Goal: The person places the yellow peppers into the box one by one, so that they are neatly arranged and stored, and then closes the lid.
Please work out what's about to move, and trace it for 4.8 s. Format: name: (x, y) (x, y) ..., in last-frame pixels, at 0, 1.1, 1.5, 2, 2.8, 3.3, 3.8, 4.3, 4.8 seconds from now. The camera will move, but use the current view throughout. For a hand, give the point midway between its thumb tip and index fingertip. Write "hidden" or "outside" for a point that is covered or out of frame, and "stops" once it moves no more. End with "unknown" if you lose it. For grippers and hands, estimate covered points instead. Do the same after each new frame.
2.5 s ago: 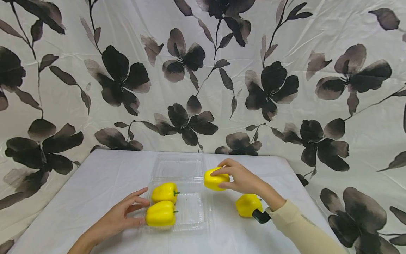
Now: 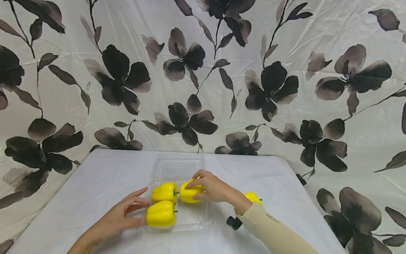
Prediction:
right hand: (185, 192) (184, 195) (184, 195) (184, 195) (209, 191) (228, 196) (239, 199) (241, 202) (242, 205)

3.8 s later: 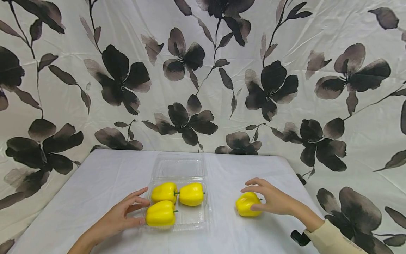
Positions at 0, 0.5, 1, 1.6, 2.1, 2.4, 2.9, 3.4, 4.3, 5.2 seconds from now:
yellow bell pepper: (248, 205) (248, 205) (249, 205) (248, 205) (247, 204) (242, 202) (230, 199) (213, 198) (191, 207) (189, 212)
right hand: (239, 198) (241, 202) (242, 205) (242, 205) (240, 204) (236, 201) (224, 198) (208, 197) (187, 206) (184, 211)

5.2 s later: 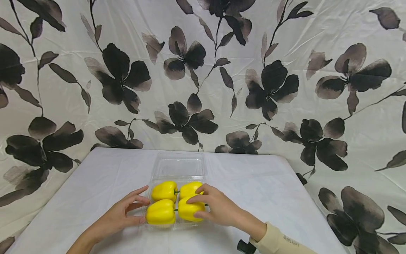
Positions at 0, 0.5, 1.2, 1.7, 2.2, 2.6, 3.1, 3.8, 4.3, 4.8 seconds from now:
right hand: (185, 208) (185, 209) (187, 210) (186, 212) (187, 211) (187, 211) (187, 212) (189, 200) (193, 174) (198, 163)

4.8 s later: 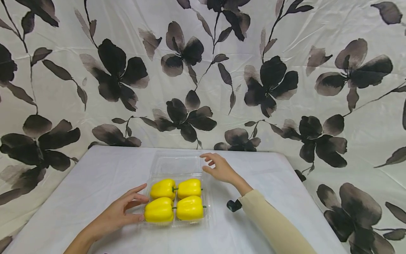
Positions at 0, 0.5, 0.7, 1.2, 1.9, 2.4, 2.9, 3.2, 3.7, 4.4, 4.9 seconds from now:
right hand: (196, 162) (197, 158) (198, 157) (198, 158) (197, 155) (198, 153) (199, 151) (199, 151) (202, 150) (203, 152) (203, 158)

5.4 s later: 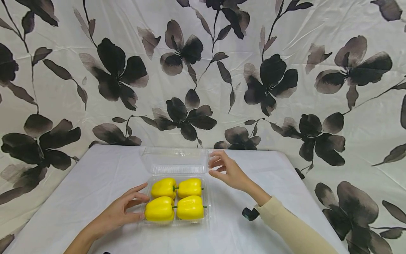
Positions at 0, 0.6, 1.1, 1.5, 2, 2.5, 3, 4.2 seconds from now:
clear plastic clamshell box with hinged lid: (177, 189) (176, 191) (177, 194) (176, 196) stops
right hand: (204, 164) (205, 172) (205, 178) (205, 183) (205, 189) (205, 194) (206, 199) (201, 199)

